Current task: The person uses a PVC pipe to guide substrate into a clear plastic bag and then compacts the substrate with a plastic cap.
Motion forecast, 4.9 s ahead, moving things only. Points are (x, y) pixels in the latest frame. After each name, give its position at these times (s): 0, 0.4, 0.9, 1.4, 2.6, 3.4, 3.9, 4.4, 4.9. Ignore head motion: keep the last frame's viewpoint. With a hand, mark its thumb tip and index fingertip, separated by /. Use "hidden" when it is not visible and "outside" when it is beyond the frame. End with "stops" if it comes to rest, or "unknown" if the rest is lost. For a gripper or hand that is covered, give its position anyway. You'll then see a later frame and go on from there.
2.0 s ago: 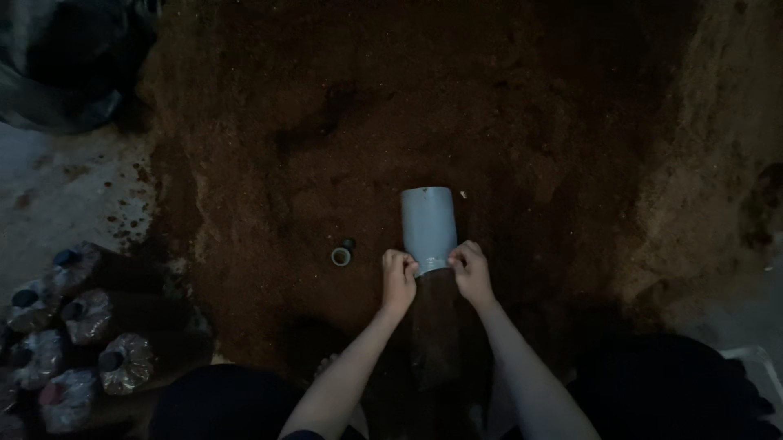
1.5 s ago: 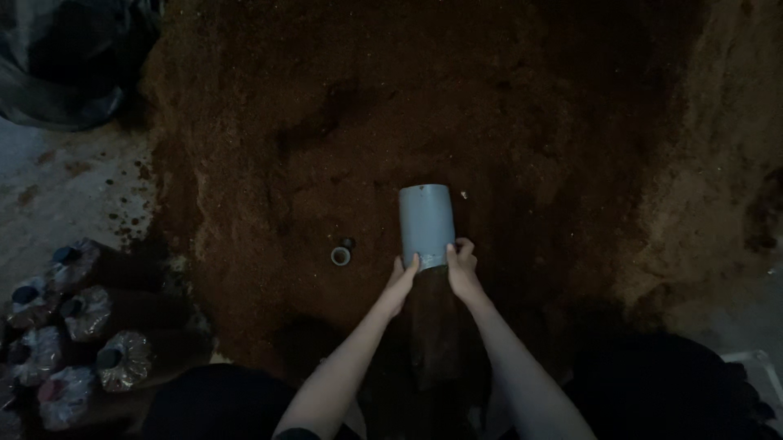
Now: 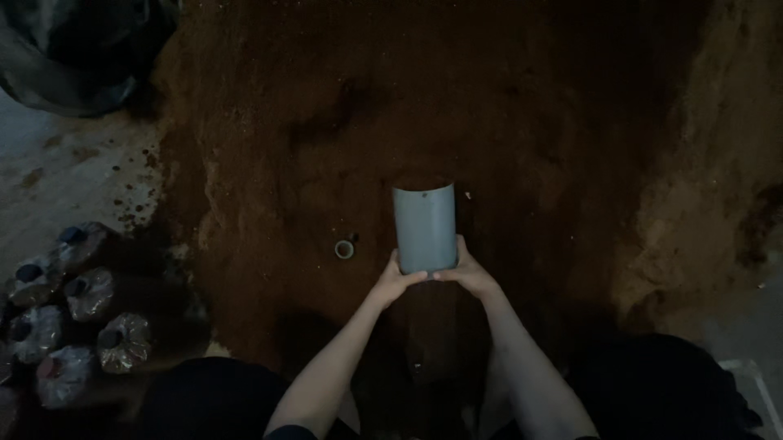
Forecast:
grey PVC pipe: (426, 230) (437, 246) (426, 271) (401, 227) (433, 251) (417, 229) (413, 214) (433, 254) (435, 262)
clear plastic bag: (432, 328) (434, 348) (447, 371) (423, 325) (424, 351) (426, 320) (421, 311) (430, 347) (447, 358)
left hand: (436, 273)/(405, 247) (442, 308)/(414, 254) (446, 312)/(414, 300) (415, 254)/(381, 262) (435, 313)/(408, 271) (433, 253)/(397, 265) (423, 247)/(398, 238) (433, 313)/(409, 262) (454, 300)/(416, 288)
right hand: (422, 277)/(441, 237) (436, 309)/(452, 241) (429, 311)/(449, 267) (403, 253)/(424, 236) (431, 316)/(450, 244) (422, 256)/(437, 239) (412, 251)/(437, 225) (428, 316)/(446, 237) (442, 305)/(454, 262)

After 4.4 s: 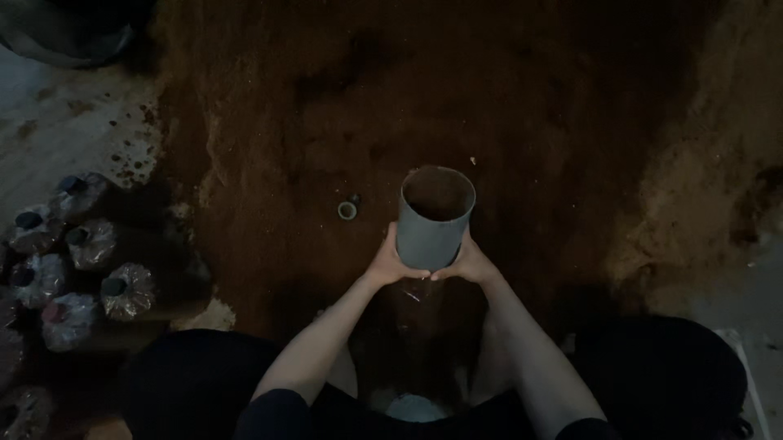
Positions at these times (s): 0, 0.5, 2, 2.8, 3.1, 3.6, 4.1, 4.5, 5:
grey PVC pipe: (434, 222) (436, 230) (422, 194) (445, 203) (439, 222) (431, 168) (429, 181) (434, 223) (429, 240)
clear plastic bag: (428, 312) (444, 324) (423, 296) (434, 312) (447, 327) (429, 265) (429, 275) (429, 320) (438, 340)
left hand: (432, 279)/(411, 230) (454, 266)/(416, 257) (428, 242)/(404, 209) (452, 248)/(420, 221) (453, 246)/(421, 251) (437, 199)/(412, 197) (439, 222)/(412, 196) (439, 283)/(410, 232) (452, 275)/(415, 269)
right hand: (427, 282)/(448, 206) (442, 272)/(455, 232) (417, 249)/(440, 199) (438, 259)/(463, 217) (436, 255)/(459, 240) (425, 200)/(446, 187) (428, 231)/(444, 189) (437, 287)/(449, 216) (441, 285)/(447, 242)

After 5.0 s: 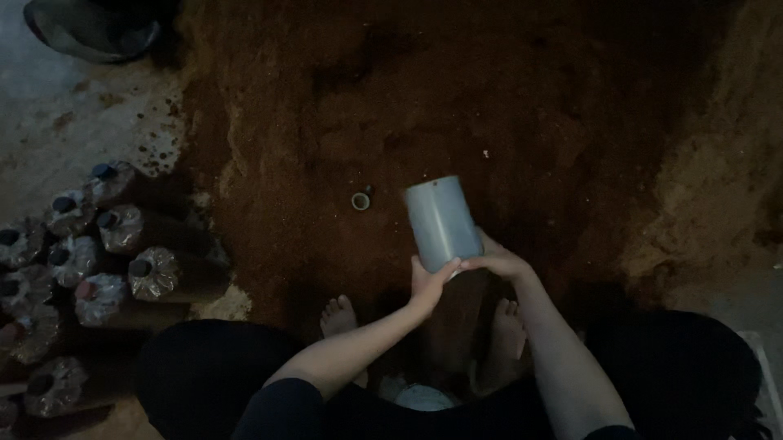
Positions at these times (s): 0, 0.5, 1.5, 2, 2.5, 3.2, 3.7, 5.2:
grey PVC pipe: (442, 224) (409, 191) (454, 195) (452, 190) (450, 192) (436, 192) (463, 168) (434, 301)
clear plastic bag: (448, 321) (422, 280) (430, 297) (437, 300) (433, 304) (429, 295) (428, 287) (430, 268)
left hand: (464, 258)/(427, 253) (423, 207)/(389, 223) (436, 255)/(428, 204) (431, 255)/(425, 196) (417, 241)/(401, 230) (395, 232)/(396, 232) (394, 239)/(385, 233) (399, 247)/(402, 257)
right hand: (452, 267)/(459, 227) (411, 217)/(424, 201) (429, 258)/(473, 202) (428, 258)/(477, 190) (429, 250)/(470, 197) (417, 250)/(464, 190) (442, 217)/(474, 178) (449, 227)/(455, 242)

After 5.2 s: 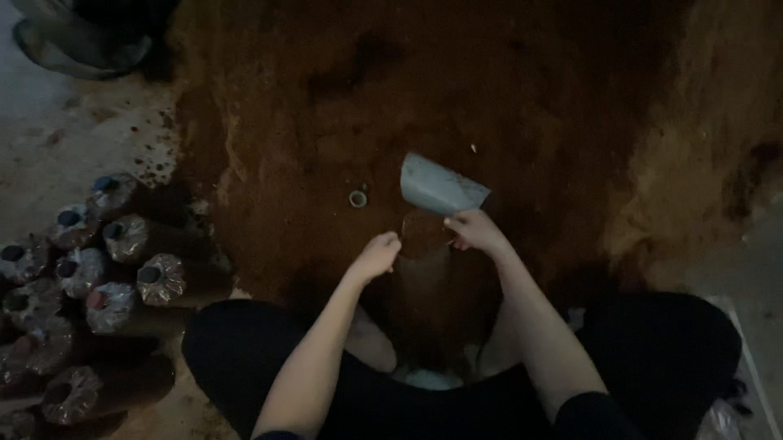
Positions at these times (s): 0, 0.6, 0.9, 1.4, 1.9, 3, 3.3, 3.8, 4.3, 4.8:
clear plastic bag: (428, 259) (465, 275) (531, 297) (576, 326) (570, 328) (598, 333) (585, 344) (582, 337) (584, 328) (600, 339)
left hand: (398, 241)/(402, 251) (440, 263)/(435, 264) (502, 277)/(487, 288) (549, 298)/(533, 308) (547, 306)/(535, 309) (572, 308)/(557, 316) (569, 323)/(549, 318) (559, 311)/(542, 317) (570, 317)/(556, 317) (570, 320)/(551, 324)
right hand: (444, 220)/(450, 234) (495, 271)/(495, 275) (571, 309)/(566, 316) (609, 350)/(608, 358) (607, 344)/(598, 350) (637, 360)/(626, 367) (605, 361)/(614, 380) (623, 357)/(612, 362) (606, 345)/(603, 353) (633, 361)/(636, 374)

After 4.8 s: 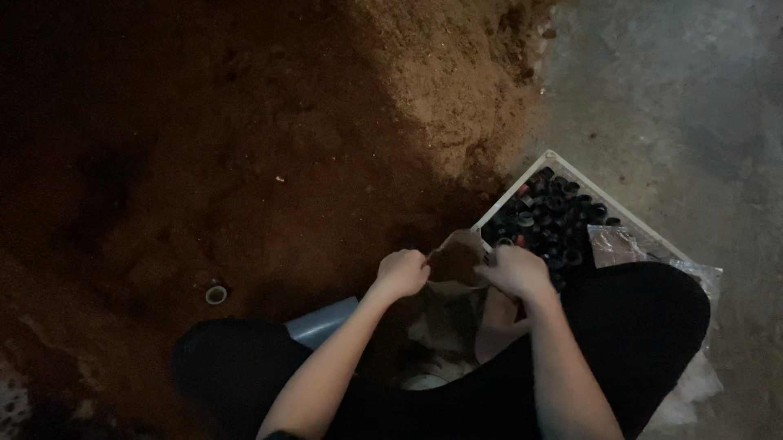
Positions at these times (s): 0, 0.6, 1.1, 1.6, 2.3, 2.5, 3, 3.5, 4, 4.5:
clear plastic bag: (455, 266) (455, 259) (450, 260) (453, 256) (457, 256) (450, 263) (449, 252) (450, 265) (446, 256) (457, 265)
left hand: (427, 268)/(420, 280) (425, 260)/(422, 271) (430, 262)/(423, 255) (423, 266)/(420, 258) (424, 248)/(424, 262) (425, 260)/(415, 267) (420, 245)/(419, 260) (438, 247)/(416, 254) (426, 243)/(412, 245) (429, 267)/(425, 254)
right hand: (480, 270)/(496, 273) (490, 259)/(492, 264) (470, 259)/(481, 268) (468, 260)/(483, 265) (498, 257)/(497, 269) (468, 262)/(485, 266) (482, 258)/(493, 276) (467, 252)/(476, 256) (478, 258)/(496, 279) (478, 255)/(486, 269)

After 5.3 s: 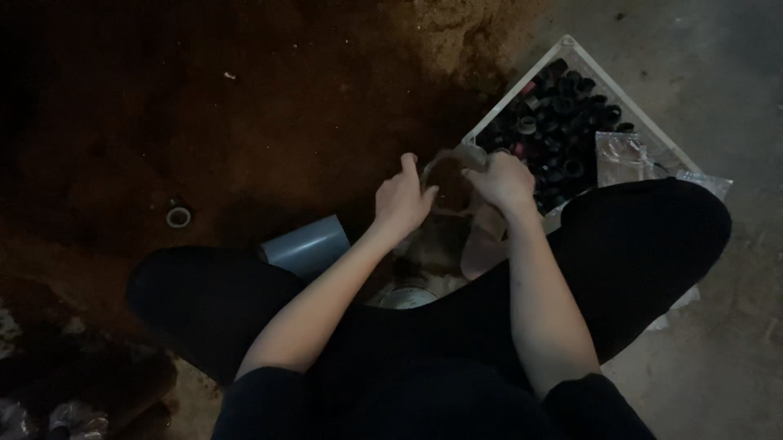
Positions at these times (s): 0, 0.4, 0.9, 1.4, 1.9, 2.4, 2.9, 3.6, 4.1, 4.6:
clear plastic bag: (449, 187) (447, 185) (447, 194) (443, 177) (444, 185) (446, 182) (627, 327) stops
grey plastic neck ring: (179, 216) (179, 216) (179, 216) (179, 216) (179, 216) (179, 216) (179, 216) hidden hidden (399, 107)
small dark plastic cap: (175, 204) (175, 204) (175, 204) (175, 204) (175, 204) (175, 204) (175, 204) hidden hidden (428, 136)
left hand: (432, 187)/(415, 162) (412, 167)/(411, 145) (422, 194)/(417, 169) (432, 177)/(407, 148) (412, 184)/(410, 162) (433, 180)/(420, 168) (360, 180)/(360, 182) (390, 134)/(393, 106) (405, 130)/(405, 122) (407, 122)/(406, 102)
right hand: (469, 174)/(484, 180) (490, 180)/(495, 199) (478, 164)/(478, 174) (467, 184)/(484, 188) (474, 175)/(479, 183) (469, 172)/(478, 173) (389, 148)/(397, 148) (407, 122)/(398, 109) (424, 117)/(425, 117) (425, 119)/(429, 119)

